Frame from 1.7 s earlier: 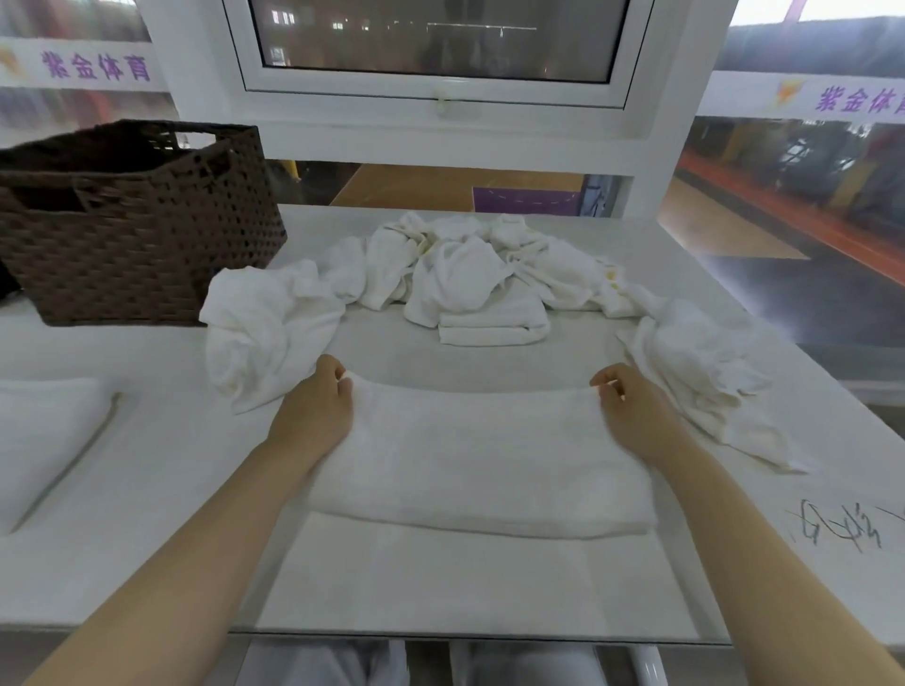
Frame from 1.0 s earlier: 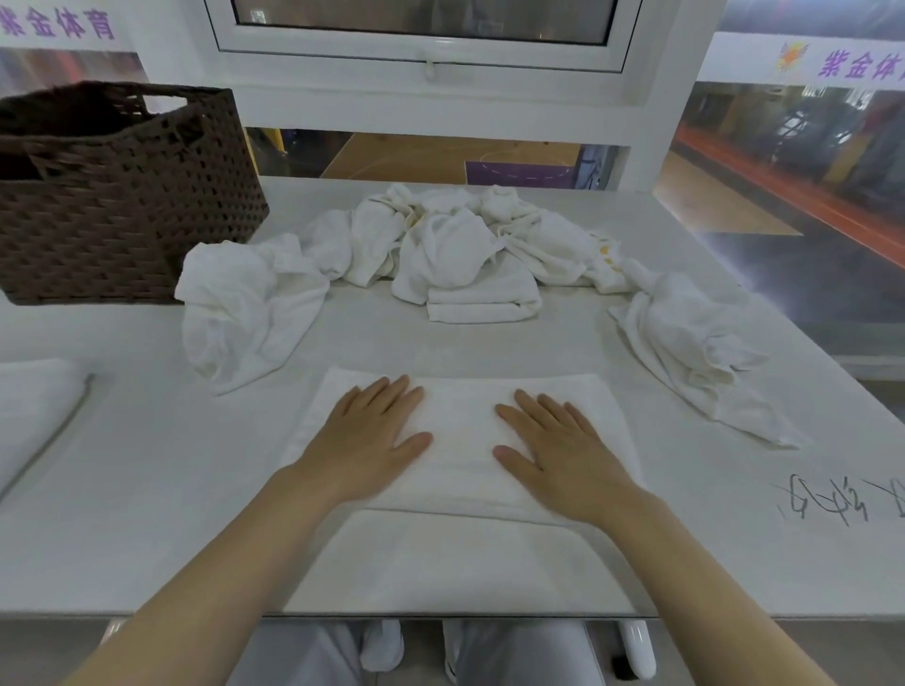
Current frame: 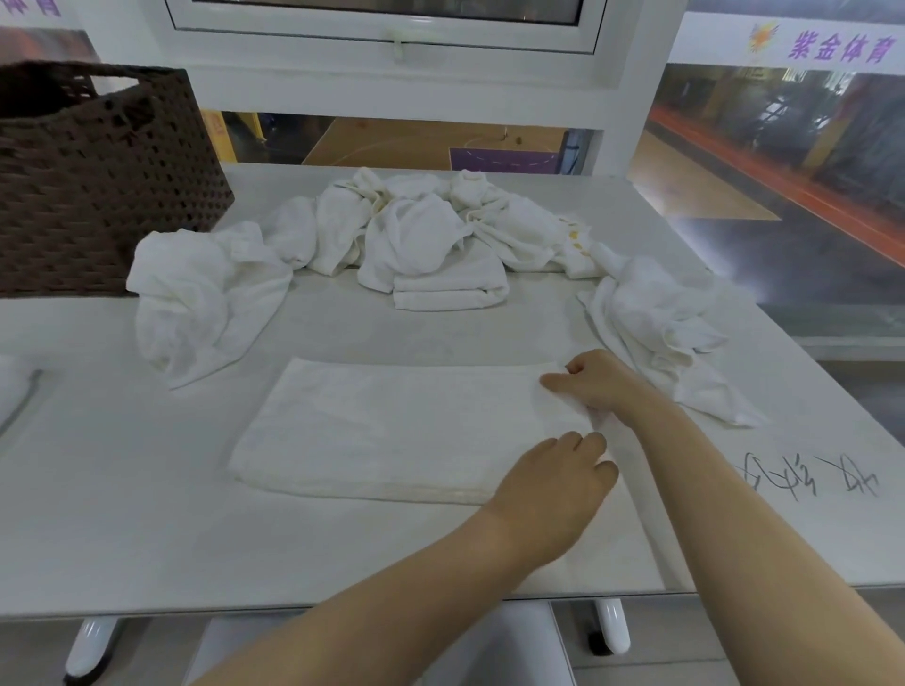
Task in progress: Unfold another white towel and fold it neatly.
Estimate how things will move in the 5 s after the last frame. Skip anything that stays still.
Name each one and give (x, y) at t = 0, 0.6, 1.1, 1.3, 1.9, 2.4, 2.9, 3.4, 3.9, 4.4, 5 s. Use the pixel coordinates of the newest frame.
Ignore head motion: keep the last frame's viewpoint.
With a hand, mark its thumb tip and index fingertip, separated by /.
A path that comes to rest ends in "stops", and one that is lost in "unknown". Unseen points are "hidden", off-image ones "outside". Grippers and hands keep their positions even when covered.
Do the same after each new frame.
white towel: (424, 431) (443, 420) (360, 409) (330, 422) (336, 422) (364, 416) (361, 417) (355, 427) (165, 405) outside outside
left hand: (565, 506)/(581, 492) (561, 414)/(551, 412) (305, 400)/(291, 378) (259, 431)/(255, 402) (253, 420)/(281, 397) (334, 391)/(345, 359) (333, 414)/(309, 380) (347, 445)/(315, 381) (156, 420)/(116, 353) outside outside
right hand: (541, 379)/(584, 377) (544, 312)/(544, 312) (341, 292)/(341, 284) (315, 322)/(316, 310) (351, 349)/(350, 325) (350, 400)/(369, 362) (380, 428)/(407, 386) (371, 439)/(399, 389) (166, 410)/(206, 348) outside outside

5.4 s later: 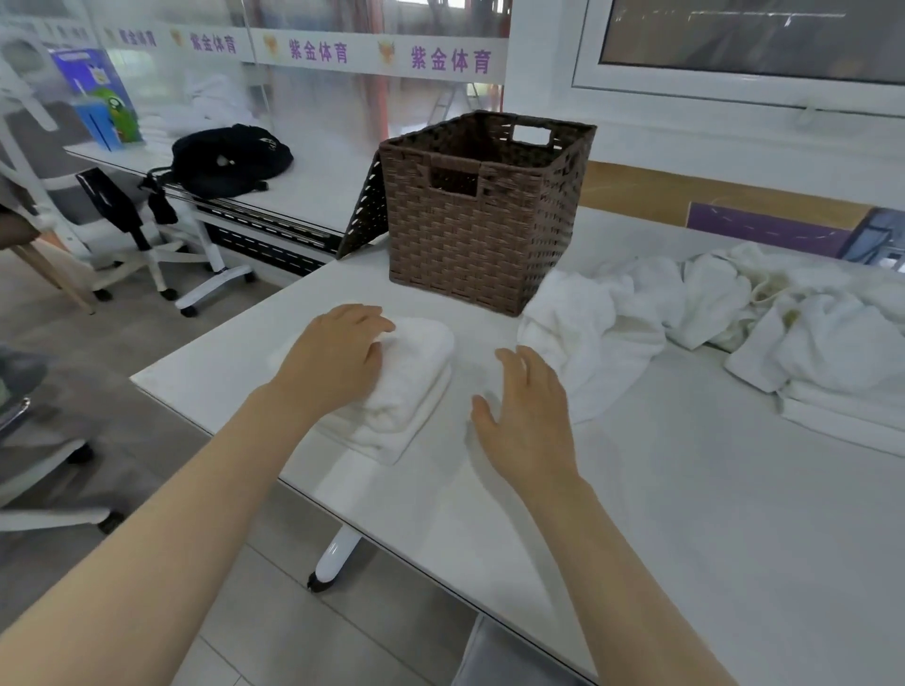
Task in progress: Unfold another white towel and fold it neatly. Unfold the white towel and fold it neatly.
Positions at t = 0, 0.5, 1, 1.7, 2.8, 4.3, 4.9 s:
white towel with gold lettering: (588, 339) (596, 363) (656, 446) (775, 467) (772, 486) (835, 549) (785, 528)
left hand: (371, 340)/(386, 326) (553, 450)/(574, 402) (709, 537)/(696, 533) (738, 500)/(742, 445) (661, 493)/(663, 505) (841, 454)/(820, 457) outside
right hand: (480, 397)/(503, 353) (603, 465)/(593, 460) (870, 609)/(824, 578) outside outside outside outside

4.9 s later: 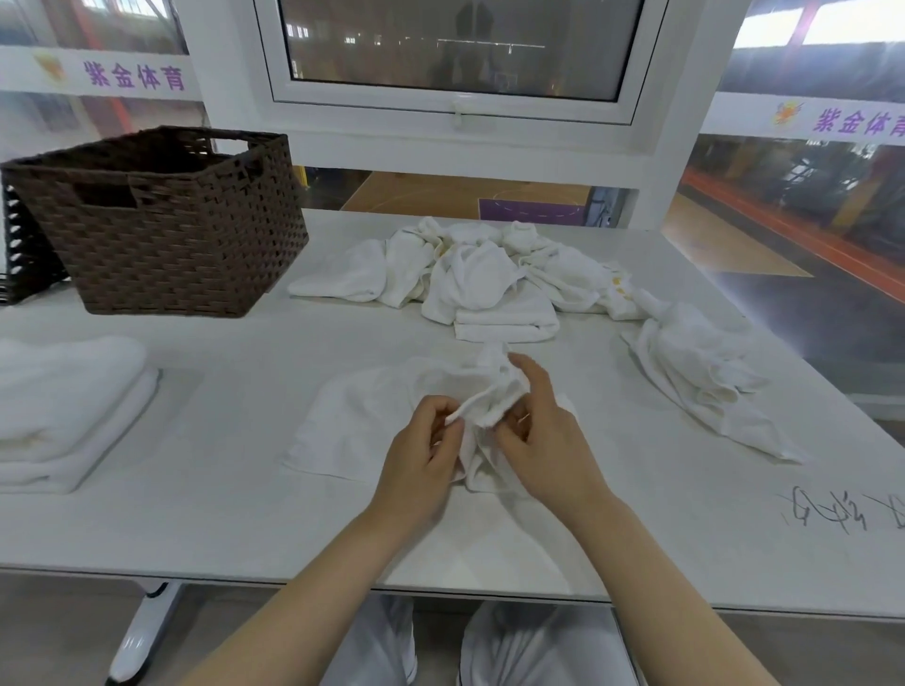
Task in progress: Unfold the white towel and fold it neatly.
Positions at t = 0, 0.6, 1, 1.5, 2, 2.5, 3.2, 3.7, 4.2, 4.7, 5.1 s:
white towel with gold lettering: (431, 410) (430, 406) (433, 417) (452, 421) (463, 390) (448, 308) (450, 308) (443, 315) (484, 370) (458, 382) (457, 401)
left hand: (459, 419)/(467, 417) (461, 422)/(468, 427) (465, 438)/(459, 449) (460, 448)/(457, 448) (354, 304)/(356, 308) (319, 93)/(332, 109) (269, 79)/(283, 121) (206, 58)/(245, 93) (326, 172)/(345, 203) (362, 267)/(368, 277) (349, 336)/(361, 334)
right hand: (493, 419)/(497, 368) (480, 422)/(466, 419) (502, 423)/(513, 430) (529, 377)/(527, 379) (577, 273)/(597, 281) (664, 278)/(656, 268) (674, 186)/(617, 200) (651, 179)/(668, 218) (701, 181)/(670, 194) (577, 286)/(584, 300) (594, 335)/(587, 317)

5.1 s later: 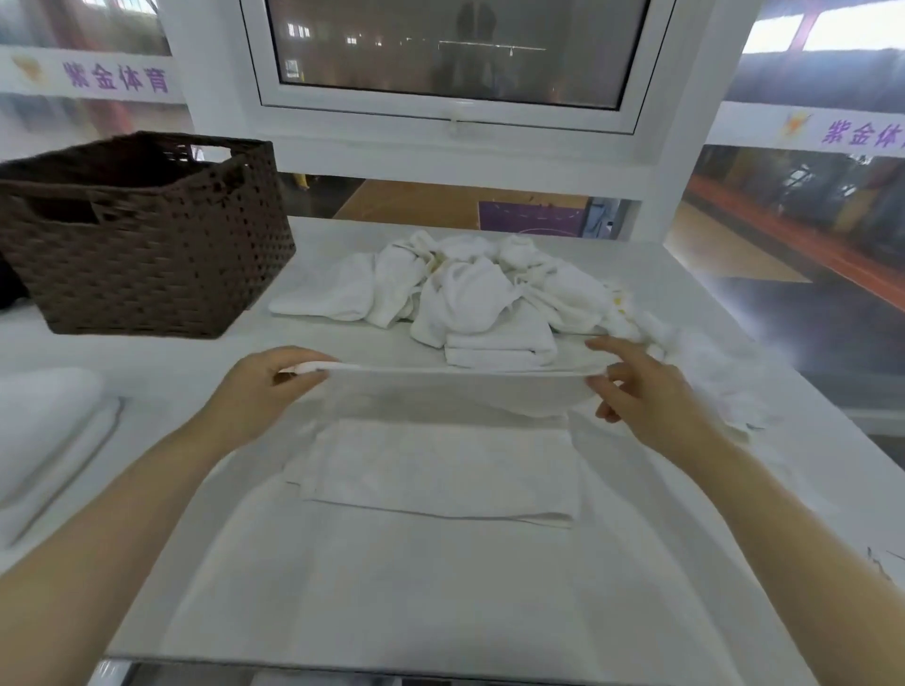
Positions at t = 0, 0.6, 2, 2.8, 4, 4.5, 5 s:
white towel with gold lettering: (441, 446) (445, 455) (446, 460) (440, 405) (476, 458) (478, 470) (477, 466)
left hand: (324, 372)/(337, 369) (326, 508)/(330, 467) (310, 479)/(331, 471) (342, 318)/(356, 320) (352, 519)/(371, 500) (357, 386)/(340, 425) (375, 409)/(376, 391)
right hand: (593, 374)/(586, 354) (575, 503)/(563, 490) (597, 513)/(556, 490) (596, 383)/(563, 369) (616, 492)/(596, 487) (591, 426)/(611, 434) (587, 434)/(607, 418)

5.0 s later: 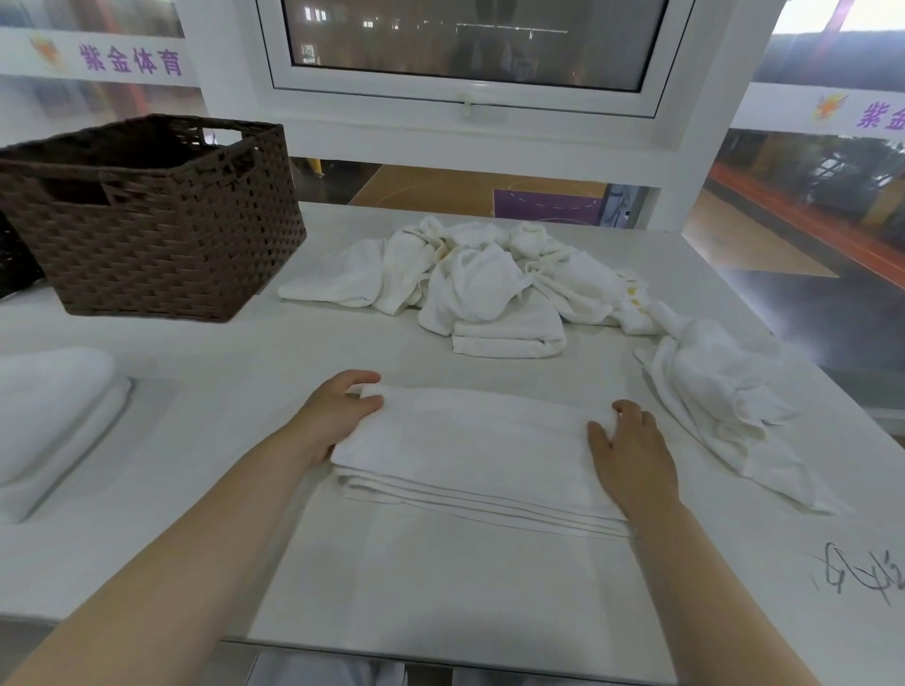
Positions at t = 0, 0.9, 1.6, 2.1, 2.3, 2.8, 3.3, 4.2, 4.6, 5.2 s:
white towel with gold lettering: (481, 455) (488, 456) (488, 456) (496, 459) (494, 459) (450, 448) (363, 466) (362, 464) (356, 469) (372, 483)
left hand: (380, 395)/(382, 377) (441, 421)/(421, 377) (595, 523)/(586, 469) (646, 520)/(649, 499) (643, 470)/(654, 454) (413, 430)/(411, 419) (295, 462)/(298, 455) (327, 385)/(341, 354) (359, 410)/(369, 378) (362, 433)/(361, 406)
right hand: (594, 426)/(616, 410) (543, 436)/(566, 401) (629, 430)/(625, 442) (624, 424)/(656, 435) (623, 393)/(641, 404) (422, 333)/(437, 320) (335, 362)/(355, 348) (370, 395)/(383, 395) (350, 459)/(376, 411) (401, 423)/(402, 394)

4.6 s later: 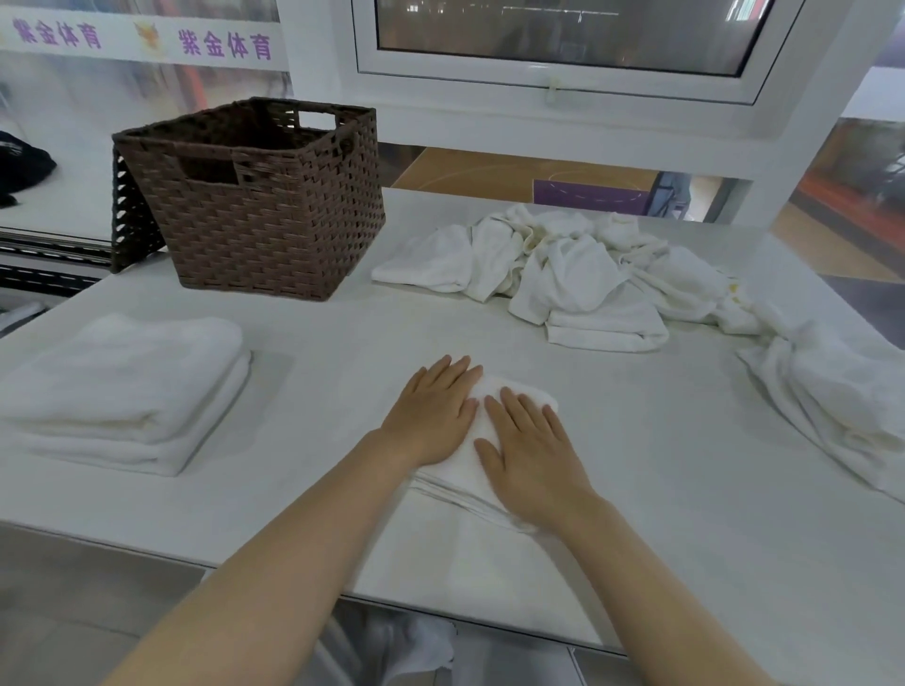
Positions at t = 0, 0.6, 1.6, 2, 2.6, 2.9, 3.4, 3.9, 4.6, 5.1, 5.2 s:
white towel with gold lettering: (478, 450) (492, 464) (484, 487) (458, 410) (348, 394) (192, 231) (176, 346) (180, 352) (167, 333) stops
left hand: (473, 393)/(477, 363) (482, 415)/(472, 389) (467, 455)/(494, 421) (464, 381)/(455, 349) (278, 355)/(259, 339) (28, 232)/(42, 211) (25, 393)/(59, 351) (27, 430)/(61, 370) (364, 393)/(378, 358) (521, 398)/(526, 368) (522, 390)/(526, 362)
right hand: (481, 440)/(489, 395) (521, 408)/(517, 380) (526, 438)/(530, 423) (524, 358)/(532, 353) (348, 363)/(347, 353) (197, 237)/(170, 211) (146, 384)/(126, 373) (125, 413)/(117, 358) (466, 413)/(470, 371) (654, 407)/(663, 379) (651, 396)/(661, 368)

